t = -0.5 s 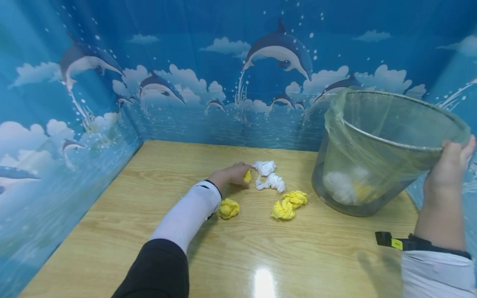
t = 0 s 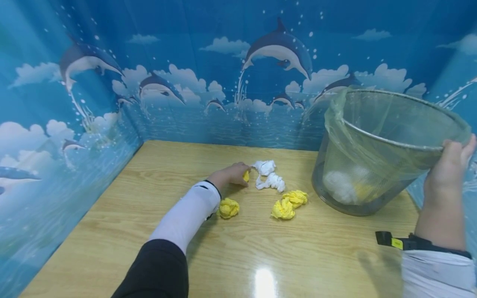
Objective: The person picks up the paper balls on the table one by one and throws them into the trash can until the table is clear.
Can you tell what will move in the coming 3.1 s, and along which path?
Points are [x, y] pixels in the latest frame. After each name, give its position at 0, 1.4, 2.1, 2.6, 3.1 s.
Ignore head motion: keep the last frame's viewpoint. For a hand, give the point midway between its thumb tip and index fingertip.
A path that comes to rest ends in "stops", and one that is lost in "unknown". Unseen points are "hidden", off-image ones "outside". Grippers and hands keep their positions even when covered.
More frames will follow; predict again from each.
yellow crumpled paper ball: [246, 175] [246, 171] [253, 150] [268, 133] [291, 114]
left hand: [250, 178] [249, 173] [257, 151] [274, 131] [297, 110]

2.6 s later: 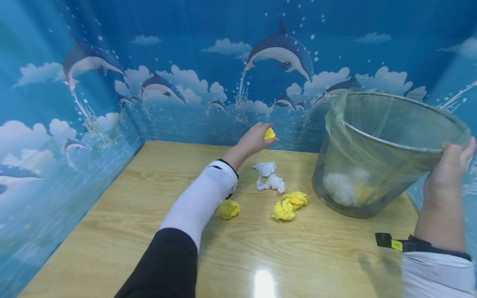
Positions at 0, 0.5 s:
yellow crumpled paper ball: [269, 134] [293, 115]
left hand: [275, 133] [298, 111]

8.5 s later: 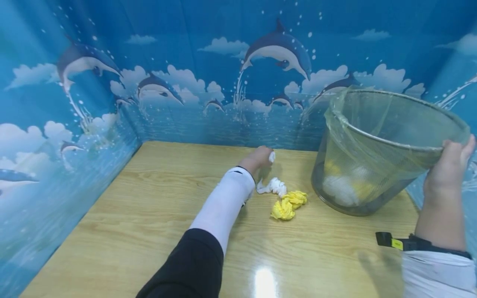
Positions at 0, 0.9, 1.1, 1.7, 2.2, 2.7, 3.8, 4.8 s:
white crumpled paper ball: [271, 156] [285, 123] [289, 117] [311, 88] [343, 80] [369, 86] hidden hidden
left hand: [271, 158] [287, 122] [291, 116] [315, 86] [348, 77] [375, 85] [364, 87] [297, 119]

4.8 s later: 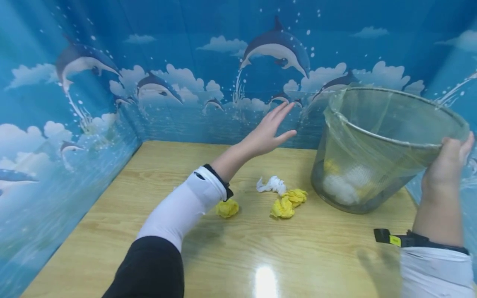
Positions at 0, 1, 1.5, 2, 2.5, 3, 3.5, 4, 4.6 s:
white twisted paper ball: [274, 185] [274, 185] [280, 190] [271, 194] [268, 192] [269, 189] [272, 180] [281, 158] [293, 130]
left hand: [295, 117] [282, 174] [283, 190] [274, 194] [270, 194] [271, 191] [274, 180] [286, 159] [298, 129]

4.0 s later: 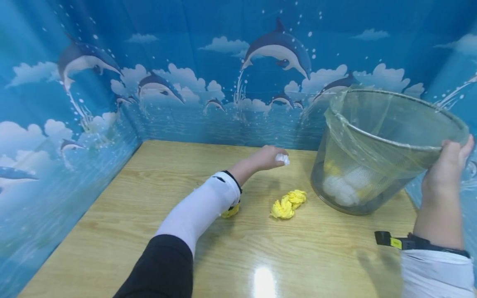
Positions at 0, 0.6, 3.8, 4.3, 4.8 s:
white twisted paper ball: [282, 159] [294, 130] hidden hidden hidden
left hand: [286, 159] [299, 130] [320, 124] [300, 159] [294, 200]

